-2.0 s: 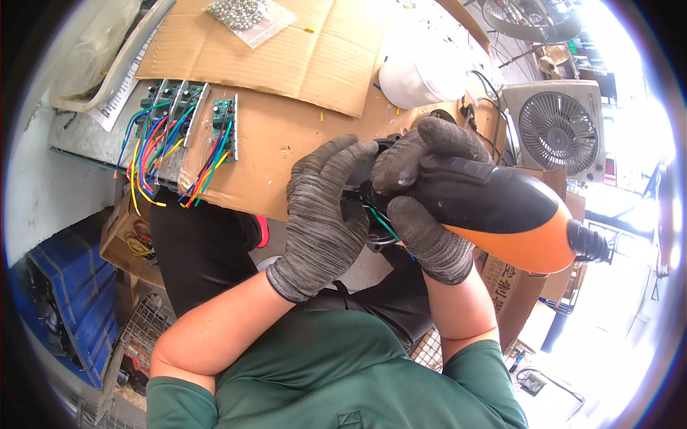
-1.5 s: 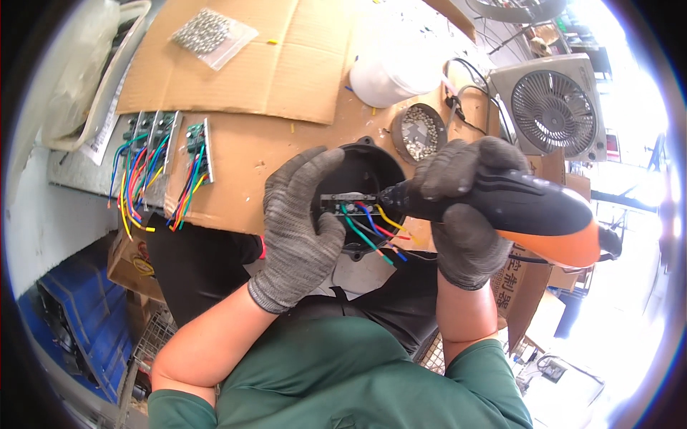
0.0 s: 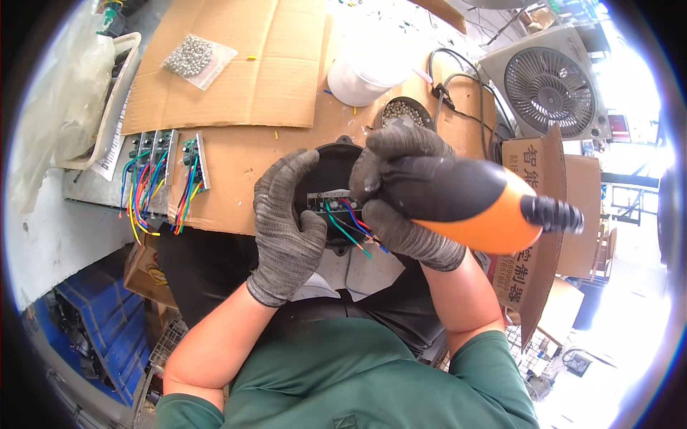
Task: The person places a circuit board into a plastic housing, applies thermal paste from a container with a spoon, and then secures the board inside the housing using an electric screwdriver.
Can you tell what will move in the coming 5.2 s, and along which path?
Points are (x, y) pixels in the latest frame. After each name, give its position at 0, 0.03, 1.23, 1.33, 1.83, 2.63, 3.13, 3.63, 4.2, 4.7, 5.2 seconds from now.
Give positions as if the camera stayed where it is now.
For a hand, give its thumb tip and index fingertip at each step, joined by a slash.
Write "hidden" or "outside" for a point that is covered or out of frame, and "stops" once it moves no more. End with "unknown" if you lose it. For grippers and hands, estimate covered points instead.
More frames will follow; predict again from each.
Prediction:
black and orange electric screwdriver: (456, 198) (457, 197) (492, 170) (501, 187) (496, 197) stops
black round housing with wired board: (338, 193) (338, 194) (324, 181) (323, 198) (62, 313) hidden hidden hidden hidden hidden hidden
black round plastic housing: hidden hidden hidden hidden hidden hidden hidden hidden (229, 403) (195, 397) (246, 425)
black round plastic housing: hidden hidden hidden hidden hidden hidden hidden hidden (233, 423) (218, 411) (192, 421)
left hand: (304, 219)/(311, 159) (304, 219)/(310, 158) (317, 228)/(298, 203) (315, 240)/(296, 222) (69, 329)/(70, 324) (86, 409)/(82, 405) (224, 421)/outside (216, 414)/(210, 428) (229, 404)/(221, 406) (208, 413)/(201, 410) (193, 371)/(178, 356)
right hand: (370, 225)/(375, 143) (368, 221)/(373, 136) (479, 171)/(486, 156) (467, 197)/(475, 184) (381, 238)/(381, 233) (362, 253)/(354, 252) (359, 207)/(347, 194) (361, 194)/(347, 182) (365, 213)/(356, 197) (363, 248)/(353, 235) (361, 320)/(348, 267)

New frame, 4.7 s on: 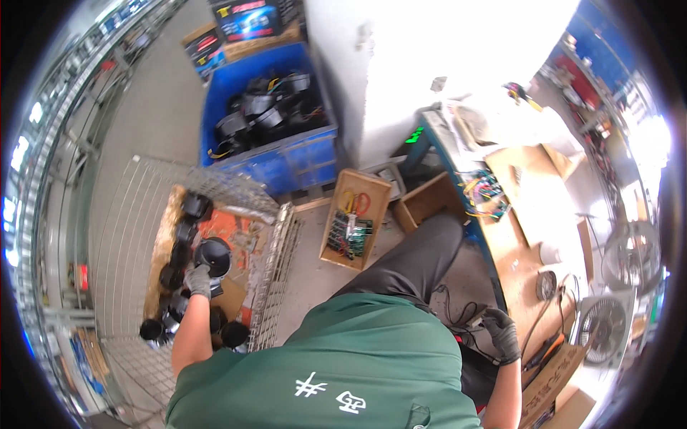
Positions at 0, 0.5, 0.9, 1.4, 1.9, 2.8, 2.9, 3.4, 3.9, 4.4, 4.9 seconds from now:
black round plastic housing: (214, 256) (477, 264) (526, 292) (529, 299) (528, 289) stops
black round plastic housing: (209, 285) (467, 237) (522, 240) (522, 246) (530, 223) stops
green circuit board with colored wires: (495, 207) (495, 207) (495, 207) (495, 207) (500, 224) (508, 258) (508, 294) (502, 314) (501, 316) (513, 313) (503, 307)
left hand: (194, 273)/(191, 265) (452, 242)/(468, 230) (523, 271)/(526, 265) (501, 260)/(507, 257) (507, 226)/(521, 219) (499, 266)/(506, 258) (497, 299)/(508, 292) (487, 315)/(499, 311) (498, 300)/(505, 296) (494, 305)/(514, 290) (491, 284)/(492, 282)
right hand: (480, 318)/(481, 308) (496, 318)/(509, 294) (525, 305)/(535, 300) (522, 314)/(534, 300) (524, 314)/(529, 306) (526, 326)/(534, 308) (532, 320)/(521, 295) (520, 312)/(505, 299) (512, 318)/(507, 299) (512, 314)/(515, 294) (519, 307)/(515, 288)

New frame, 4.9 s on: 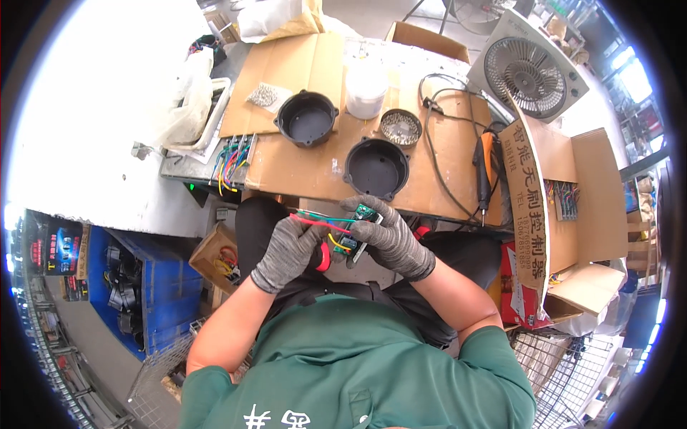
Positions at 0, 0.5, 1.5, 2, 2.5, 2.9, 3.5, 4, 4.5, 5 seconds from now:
green circuit board with colored wires: (357, 230) (324, 205) (306, 205) (300, 202) (308, 211) (310, 206) (310, 204) stops
small pink plastic spoon: (392, 87) (390, 87) (388, 87) (397, 86) (380, 80) (393, 75) (335, 196) (338, 183) (386, 83) (382, 83)
left hand: (319, 229)/(323, 221) (326, 239)/(316, 208) (297, 209)/(307, 208) (288, 201)/(301, 204) (294, 207)/(307, 209) (298, 209)/(309, 207) (297, 201)/(311, 216) (298, 198)/(321, 212) stops
right hand: (358, 225)/(345, 203) (317, 213)/(325, 160) (395, 89)/(388, 88) (409, 83)/(410, 84) (382, 81)/(395, 80) (401, 78)/(401, 80) (355, 194)/(351, 185) (358, 178)/(353, 170) (395, 84)/(394, 87) (388, 84)/(385, 87)

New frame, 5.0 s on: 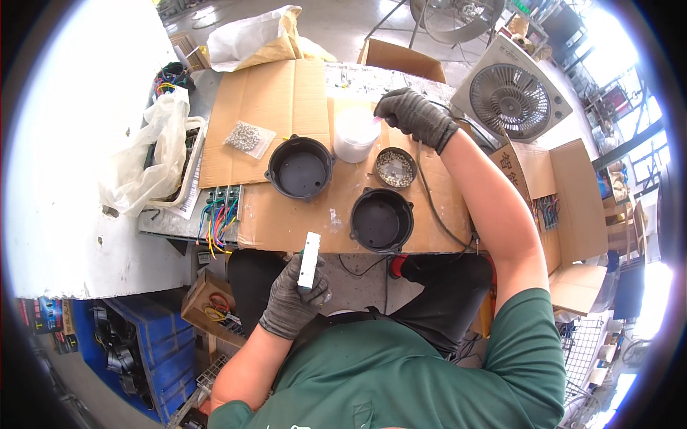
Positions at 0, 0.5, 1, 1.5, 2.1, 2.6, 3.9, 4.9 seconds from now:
green circuit board with colored wires: (308, 261) (308, 250) (310, 249) (309, 263) (318, 243) (382, 220) (384, 232) (391, 233)
small pink plastic spoon: (375, 119) (365, 166) (340, 290) (371, 186) (383, 134) stops
left hand: (299, 260)/(322, 264) (304, 259)/(307, 273) (312, 260)/(319, 273) (298, 265)/(330, 268) (303, 256)/(319, 250) (386, 241)/(389, 229) (372, 244)/(385, 226) (372, 236)/(388, 221)
right hand: (382, 121)/(379, 125) (399, 174)/(392, 172) (373, 297)/(366, 290) (405, 200)/(398, 187) (384, 131)/(391, 115) (401, 243)/(389, 238) (411, 215)/(402, 212) (471, 193)/(478, 181)

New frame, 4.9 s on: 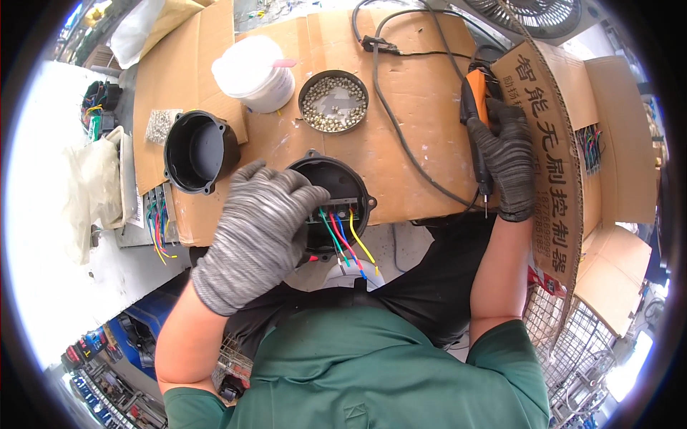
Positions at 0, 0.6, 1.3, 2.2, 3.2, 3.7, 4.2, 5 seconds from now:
black and orange electric screwdriver: (477, 123) (492, 141) (510, 207) (460, 339) (437, 252) (394, 197) (388, 183) (357, 211)
left hand: (299, 221)/(320, 195) (335, 99)/(337, 101) (307, 85)/(319, 83) (326, 300)/(330, 281) (314, 228)/(317, 203) (321, 227)/(318, 214) (320, 228)/(319, 211) (320, 217)/(318, 206)
right hand: (477, 119)/(487, 100) (506, 124)/(481, 105) (460, 246)/(437, 145) (499, 338)/(524, 229) (464, 284)/(499, 130) (367, 231)/(400, 98) (368, 226)/(405, 85) (317, 249)/(285, 140)

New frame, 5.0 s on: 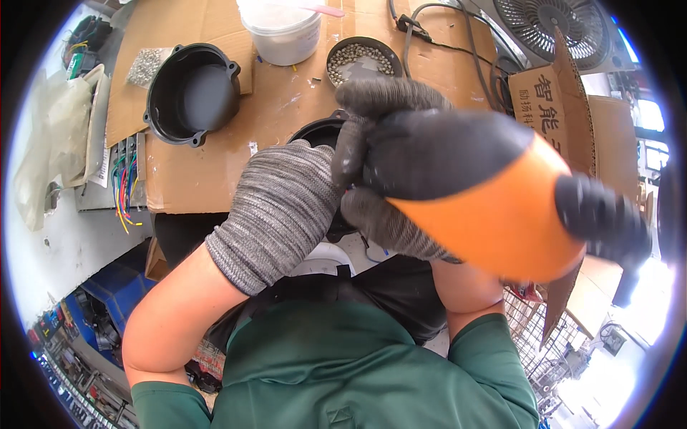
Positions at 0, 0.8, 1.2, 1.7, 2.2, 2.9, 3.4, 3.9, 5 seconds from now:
black and orange electric screwdriver: (472, 182) (453, 129) (453, 125) (531, 194) (493, 210) (502, 212) (493, 185) (471, 169) (377, 181)
black round plastic housing: (327, 161) (333, 171) (336, 170) (337, 172) (337, 172) (337, 172) (337, 172) (337, 172) (324, 176)
left hand: (326, 190)/(325, 177) (316, 205)/(333, 178) (322, 180)/(319, 169) (248, 207)/(258, 171) (285, 217)/(301, 211) (288, 241)/(304, 222) (265, 204)/(306, 181) (307, 201)/(287, 135) (321, 189)/(310, 125)
right hand: (382, 224)/(352, 83) (353, 170)/(361, 89) (349, 176)/(359, 81) (571, 241)/(593, 92) (564, 244)/(557, 80) (563, 241)/(546, 75) (565, 193)/(540, 70) (434, 201)/(463, 52) (322, 213)/(360, 74)

